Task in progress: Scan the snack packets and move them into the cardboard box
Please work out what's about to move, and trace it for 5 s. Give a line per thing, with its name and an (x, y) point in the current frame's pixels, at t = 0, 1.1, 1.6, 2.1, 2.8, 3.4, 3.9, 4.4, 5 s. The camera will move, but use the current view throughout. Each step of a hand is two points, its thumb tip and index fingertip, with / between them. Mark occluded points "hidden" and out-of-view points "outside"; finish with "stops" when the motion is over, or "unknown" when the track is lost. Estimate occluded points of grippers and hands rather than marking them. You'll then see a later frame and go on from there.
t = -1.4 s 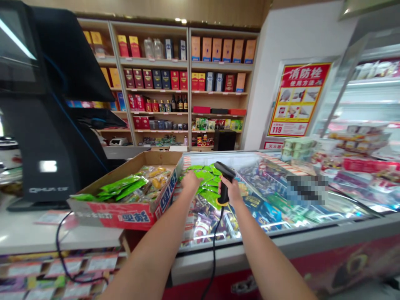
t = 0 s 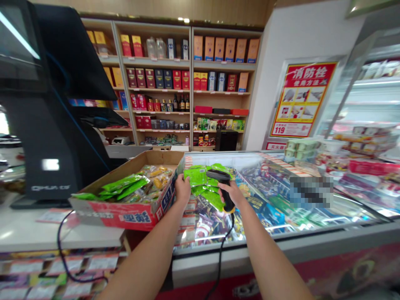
black and yellow barcode scanner: (224, 187) (194, 173) (224, 181) (222, 180) (222, 185) (210, 174) (176, 178) (222, 180) (222, 182)
green snack packet: (196, 176) (122, 189) (122, 189) (122, 189) (122, 189) (122, 189) hidden hidden hidden
green snack packet: hidden hidden hidden (199, 173) (197, 175) (187, 160) (128, 187) stops
left hand: (188, 177)/(189, 178) (151, 162)/(145, 147) (198, 179)/(190, 175) (194, 178)/(191, 172) (192, 178)/(190, 172) (181, 166)/(180, 159) (123, 164)/(103, 146) (195, 180)/(194, 174) (193, 181)/(190, 176)
right hand: (218, 184)/(221, 189) (188, 171)/(188, 173) (219, 177)/(222, 181) (217, 178)/(220, 185) (216, 181)/(219, 188) (204, 172)/(204, 175) (166, 178)/(173, 184) (217, 176)/(219, 179) (217, 178)/(219, 183)

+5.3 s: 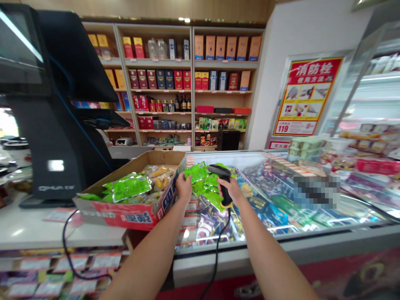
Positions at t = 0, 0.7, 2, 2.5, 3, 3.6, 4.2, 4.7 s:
black and yellow barcode scanner: (223, 182) (222, 183) (209, 172) (222, 179) stops
green snack packet: (196, 173) (197, 175) (139, 194) stops
left hand: (191, 176)/(190, 176) (193, 177)/(192, 176) (187, 169)/(190, 160) (196, 180)/(194, 184) (194, 184)/(193, 181) (194, 184)/(193, 184) (192, 175)/(193, 176) (194, 178)/(190, 167)
right hand: (217, 180)/(219, 184) (218, 180)/(218, 183) (203, 169)/(204, 172) (217, 176)/(220, 180) (217, 176)/(220, 182) (217, 176)/(220, 182) (217, 176)/(219, 182) (217, 179)/(222, 185)

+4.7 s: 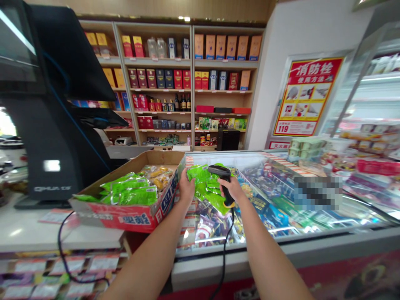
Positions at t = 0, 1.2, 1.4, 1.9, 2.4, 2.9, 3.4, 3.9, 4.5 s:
black and yellow barcode scanner: (224, 182) (183, 178) (170, 183) (230, 180) (235, 182) (234, 182) (229, 188) (230, 188) (208, 178)
green snack packet: (198, 173) (143, 164) (130, 190) stops
green snack packet: hidden hidden hidden hidden hidden hidden (199, 175) (201, 175) (177, 159)
left hand: (193, 179)/(189, 167) (135, 168)/(130, 153) (122, 175)/(116, 158) (206, 175)/(201, 178) (207, 181)/(203, 180) (203, 177)/(202, 177) (190, 175)/(189, 176) (191, 175)/(190, 176) (166, 162)/(170, 156)
right hand: (217, 180)/(222, 186) (174, 179)/(180, 186) (162, 185)/(169, 194) (225, 177)/(228, 181) (230, 178)/(232, 183) (229, 179)/(231, 183) (224, 185)/(225, 188) (224, 185)/(225, 189) (202, 177)/(202, 179)

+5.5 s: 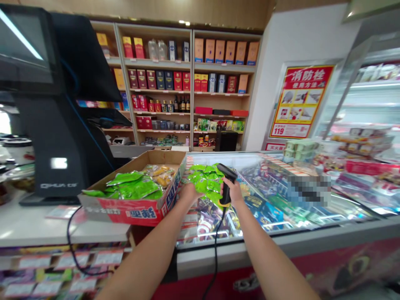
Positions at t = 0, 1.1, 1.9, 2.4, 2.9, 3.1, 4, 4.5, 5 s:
black and yellow barcode scanner: (226, 182) (223, 186) (199, 175) (183, 177) (227, 180) (228, 182) (226, 185) (225, 186) (220, 177)
green snack packet: hidden (196, 176) (165, 157) (150, 170) (135, 182) stops
green snack packet: hidden hidden hidden hidden hidden hidden (197, 174) (197, 173) (197, 165)
left hand: (201, 197)/(195, 193) (192, 177)/(191, 177) (158, 160)/(153, 161) (145, 165)/(133, 149) (205, 184)/(199, 179) (200, 187)/(194, 182) (193, 176)/(191, 172) (192, 175)/(191, 173) (188, 166)/(187, 161)
right hand: (222, 178)/(224, 183) (218, 185)/(220, 190) (194, 175)/(193, 177) (176, 176)/(180, 183) (222, 177)/(224, 181) (223, 178)/(225, 184) (220, 183)/(221, 187) (219, 183)/(222, 188) (214, 176)/(213, 177)

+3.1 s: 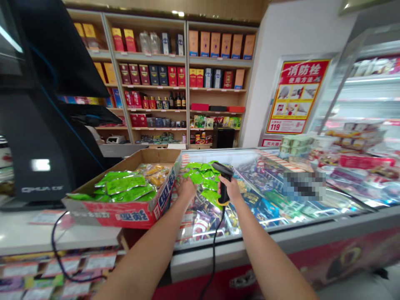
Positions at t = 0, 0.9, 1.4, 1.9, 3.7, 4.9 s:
black and yellow barcode scanner: (223, 180) (221, 183) (220, 185) (215, 176) (225, 182) (221, 188)
green snack packet: hidden (192, 172) (192, 172) (191, 163) (125, 177) (125, 177)
green snack packet: hidden hidden hidden hidden (207, 200) (194, 175)
left hand: (196, 186)/(190, 181) (188, 174)/(186, 171) (187, 174)/(186, 172) (182, 165)/(180, 159) (197, 190)/(194, 191) (182, 176)/(181, 176)
right hand: (218, 177)/(220, 182) (215, 182)/(217, 185) (215, 182)/(217, 187) (209, 175)/(208, 176) (222, 180)/(221, 181) (215, 186)/(217, 188)

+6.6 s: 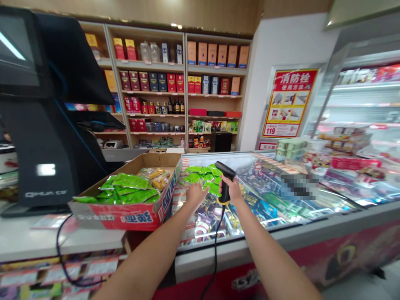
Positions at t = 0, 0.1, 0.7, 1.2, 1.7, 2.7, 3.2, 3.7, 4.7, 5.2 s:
black and yellow barcode scanner: (225, 179) (225, 182) (225, 184) (225, 185) (224, 184) (190, 175) (221, 181) (221, 181) (218, 186) (218, 187)
green snack packet: (213, 188) (213, 188) (199, 171) (201, 172) (201, 172) (136, 181) stops
left hand: (208, 187)/(203, 189) (207, 189)/(203, 191) (198, 180)/(193, 183) (197, 181)/(192, 184) (197, 181)/(192, 184) (132, 173)/(123, 160) (194, 187)/(192, 179) (194, 190)/(192, 186) (190, 178)/(188, 178) (191, 176)/(188, 178)
right hand: (222, 176)/(223, 179) (221, 178)/(222, 181) (221, 181)/(221, 186) (220, 183)/(221, 187) (220, 182)/(220, 186) (183, 175)/(184, 177) (217, 177)/(219, 182) (217, 178)/(220, 184) (213, 185)/(214, 187) (212, 185)/(214, 188)

